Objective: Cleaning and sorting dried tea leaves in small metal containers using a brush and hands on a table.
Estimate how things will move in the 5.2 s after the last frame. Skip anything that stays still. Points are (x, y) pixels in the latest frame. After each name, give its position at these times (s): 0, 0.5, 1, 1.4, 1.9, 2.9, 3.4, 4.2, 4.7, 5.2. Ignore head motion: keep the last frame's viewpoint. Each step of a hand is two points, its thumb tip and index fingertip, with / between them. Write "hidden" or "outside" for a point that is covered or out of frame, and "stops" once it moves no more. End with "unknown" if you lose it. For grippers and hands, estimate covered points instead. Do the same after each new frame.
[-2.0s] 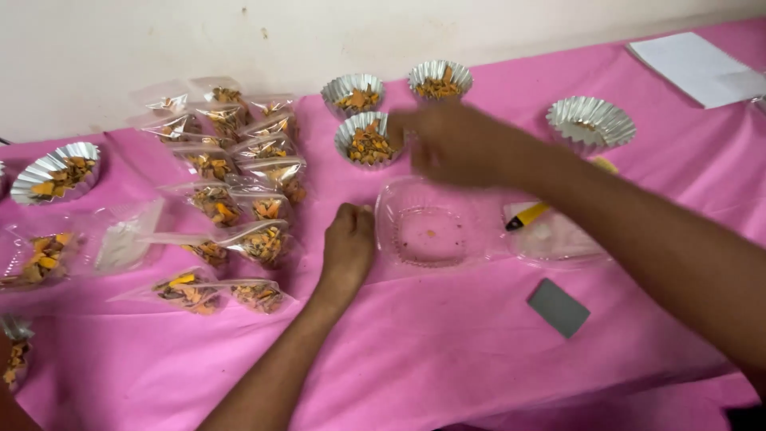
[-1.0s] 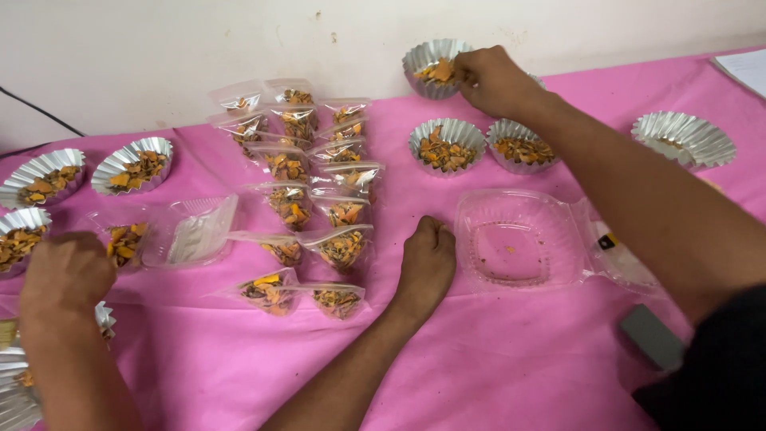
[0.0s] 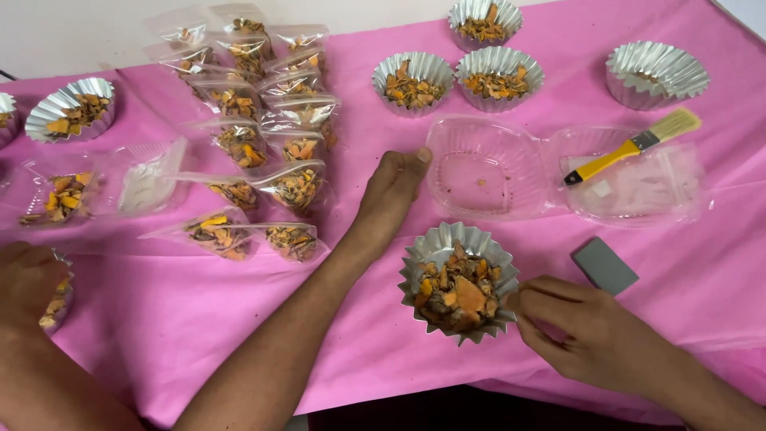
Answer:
fluted metal tin of dried pieces: (458, 283) (441, 268) (443, 262) (447, 267) stops
clear plastic clamshell container: (548, 171) (532, 162) (514, 152) stops
yellow-handled paintbrush: (628, 148) (628, 148) (628, 148) (628, 148) (580, 128) (528, 169) (561, 223) (569, 213) (577, 187) (521, 210)
large flat orange dried slice: (470, 296) (470, 296) (470, 296) (470, 296) (461, 266) (476, 193) (455, 183) (453, 196) (462, 197) (483, 202)
left hand: (425, 152)/(419, 175) (408, 168)/(410, 169) (403, 164)/(401, 165) (443, 210)/(437, 214) (435, 263)/(432, 269) (464, 219)/(444, 232) (449, 198)/(433, 214) (451, 200)/(428, 219) (442, 211)/(429, 223) (456, 194)/(461, 205)
right hand: (512, 320)/(504, 314) (499, 295)/(488, 289) (501, 282)/(492, 279) (572, 210)/(554, 164) (587, 137)/(576, 124) (496, 196)/(492, 191) (552, 231)/(527, 226) (563, 215)/(539, 209) (562, 188)/(538, 201) (497, 220)/(494, 208)

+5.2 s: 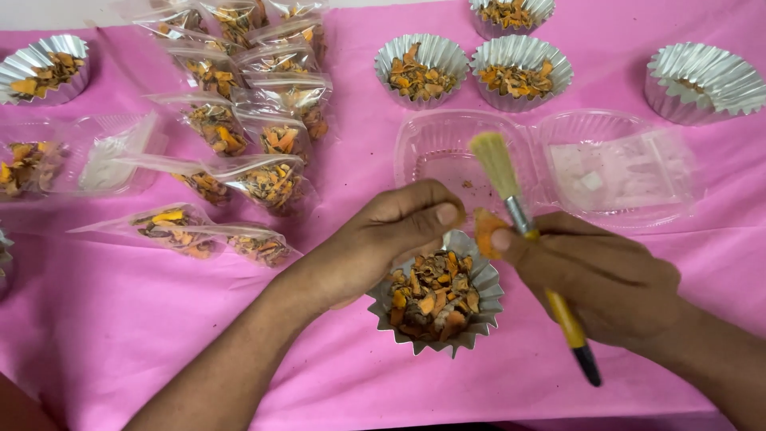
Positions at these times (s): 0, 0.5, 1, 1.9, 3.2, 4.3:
yellow-handled paintbrush: (539, 257) (564, 285) (617, 267) (614, 231) (615, 270) (519, 234)
large flat orange dried slice: (488, 232) hidden hidden (471, 188) stops
small orange-brown dried slice: hidden hidden hidden hidden (461, 218) (454, 238)
left hand: (455, 215)/(461, 227) (448, 201)/(441, 222) (451, 163)/(444, 179) (462, 281)/(456, 297) (447, 209)/(439, 234) (449, 222)/(461, 231)
right hand: (503, 249)/(500, 237) (554, 273)/(522, 253) (586, 255)/(570, 252) (581, 204)/(562, 191) (594, 270)/(540, 238) (500, 247)/(485, 235)

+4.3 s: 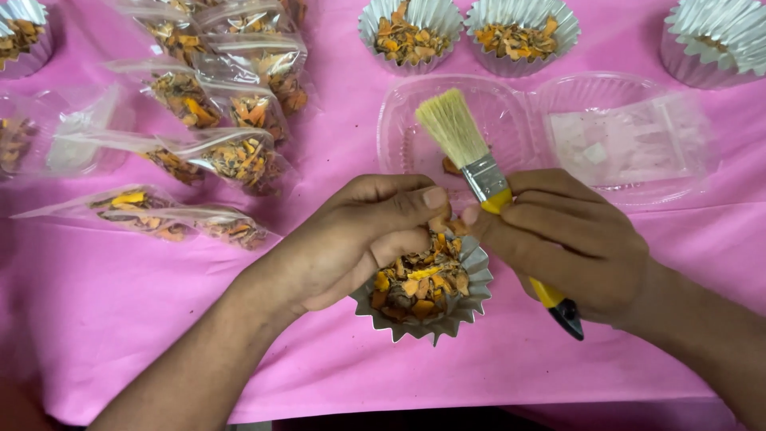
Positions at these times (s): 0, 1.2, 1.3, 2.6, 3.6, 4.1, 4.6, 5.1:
yellow-handled paintbrush: (507, 215) (572, 279) (579, 245) (487, 239) (554, 254) (576, 238) (520, 205) (505, 217)
small orange-brown dried slice: (440, 219) (439, 187) (435, 192) (425, 183) stops
thin yellow-brown dried sliver: hidden hidden hidden hidden (417, 164) (423, 168) (460, 212) (455, 226)
left hand: (434, 202)/(448, 211) (426, 188)/(424, 210) (427, 177)/(421, 204) (418, 268)/(417, 282) (425, 186)/(450, 191) (430, 191)/(445, 206) (454, 226)/(455, 243) (453, 225)/(448, 252)
right hand: (488, 229)/(472, 217) (540, 254)/(515, 238) (564, 234)/(530, 200) (456, 287)/(445, 247) (539, 219)/(509, 215) (567, 208)/(547, 199) (467, 222)/(468, 209) (471, 220)/(467, 218)

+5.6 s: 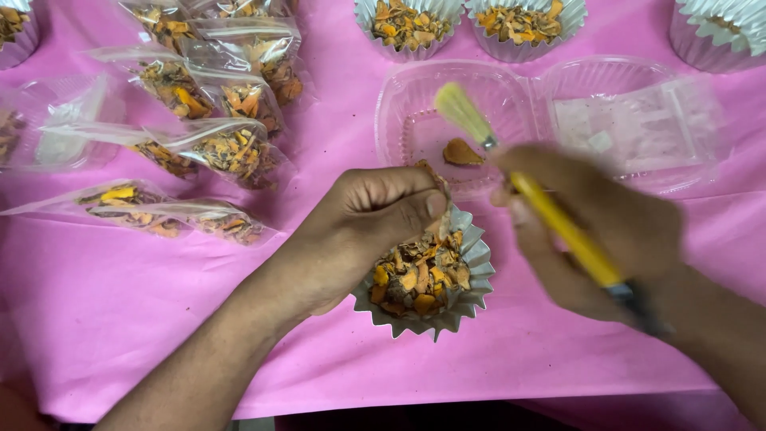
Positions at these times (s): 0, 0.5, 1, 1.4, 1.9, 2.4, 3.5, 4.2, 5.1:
yellow-handled paintbrush: (545, 206) (589, 246) (632, 200) (604, 212) (584, 226) (529, 208) (508, 236) (556, 250) (540, 195)
thin yellow-brown dried sliver: (444, 215) (438, 187) (454, 148) (464, 123) stops
narrow orange dried slice: hidden hidden hidden hidden hidden (445, 230) (441, 250) (412, 168) (451, 210)
left hand: (444, 198)/(429, 234) (437, 178)/(410, 218) (429, 137)/(421, 148) (407, 277)/(429, 278) (390, 279)/(423, 278) (439, 229)/(417, 250) (445, 256)/(441, 279) (423, 187)/(426, 206) (453, 219)/(420, 230)
right hand: (516, 199)/(497, 195) (560, 207)/(547, 219) (595, 160)/(568, 155) (564, 170)/(542, 173) (548, 187)/(525, 193) (488, 223)/(471, 200) (470, 247)/(454, 229) (535, 216)/(517, 234) (504, 188)/(475, 183)

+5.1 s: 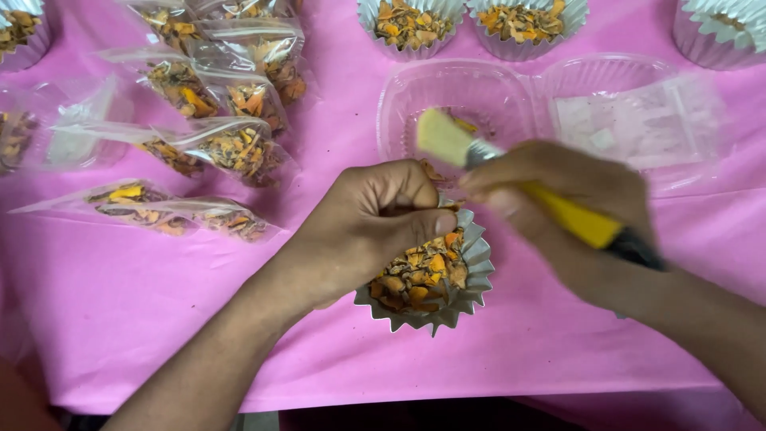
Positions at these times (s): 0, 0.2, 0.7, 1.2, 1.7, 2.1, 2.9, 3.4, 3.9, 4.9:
yellow-handled paintbrush: (539, 194) (516, 205) (634, 181) (597, 214) (583, 266) (589, 240) (570, 258) (596, 215) (611, 240) (512, 205)
narrow orange dried slice: (450, 208) (456, 221) (438, 187) (438, 181) (428, 157) (456, 118) stops
tiny orange dried chip: hidden hidden hidden hidden hidden hidden hidden (433, 207) (434, 204) (460, 201)
left hand: (453, 217)/(420, 229) (461, 229)/(437, 246) (430, 184)/(411, 218) (427, 180)/(414, 210) (411, 156)/(409, 181) (401, 182)/(409, 180) (426, 274)/(439, 252) (426, 192)/(421, 203) (426, 186)/(423, 200) (444, 221)/(431, 242)
right hand: (502, 187)/(474, 182) (470, 214)/(462, 216) (587, 160)/(585, 173) (570, 192)/(565, 169) (538, 232)/(527, 241) (551, 199)/(538, 205) (533, 218)/(516, 218) (560, 189)/(522, 218) (568, 223)/(541, 207) (485, 198)/(479, 195)

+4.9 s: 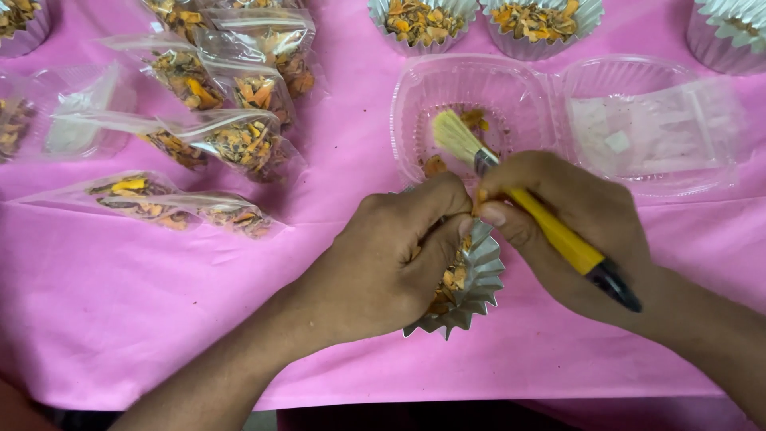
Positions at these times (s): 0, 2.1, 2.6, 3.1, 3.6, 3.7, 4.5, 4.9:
yellow-handled paintbrush: (530, 206) (630, 247) (580, 288) (587, 201) (548, 235) (543, 236) (586, 244) (608, 242)
tiny orange dried chip: (478, 201) (452, 148) (452, 148) (452, 148) (452, 148) (452, 148) (452, 148) hidden
small tan-orange dried slice: hidden (438, 196) (436, 195) (470, 210) (474, 230) (471, 230) (454, 175) (446, 151)
left hand: (460, 221)/(446, 243) (430, 180)/(408, 214) (436, 177)/(437, 204) (460, 198)/(444, 225) (462, 216)/(456, 243) (458, 217)/(470, 229) (445, 171)/(434, 203) (441, 149)/(442, 166)
right hand: (502, 198)/(495, 195) (573, 235)/(590, 220) (550, 248)/(519, 231) (552, 198)/(540, 167) (515, 213)/(491, 218) (522, 220)/(488, 221) (566, 205)/(531, 198) (554, 209)/(530, 212)

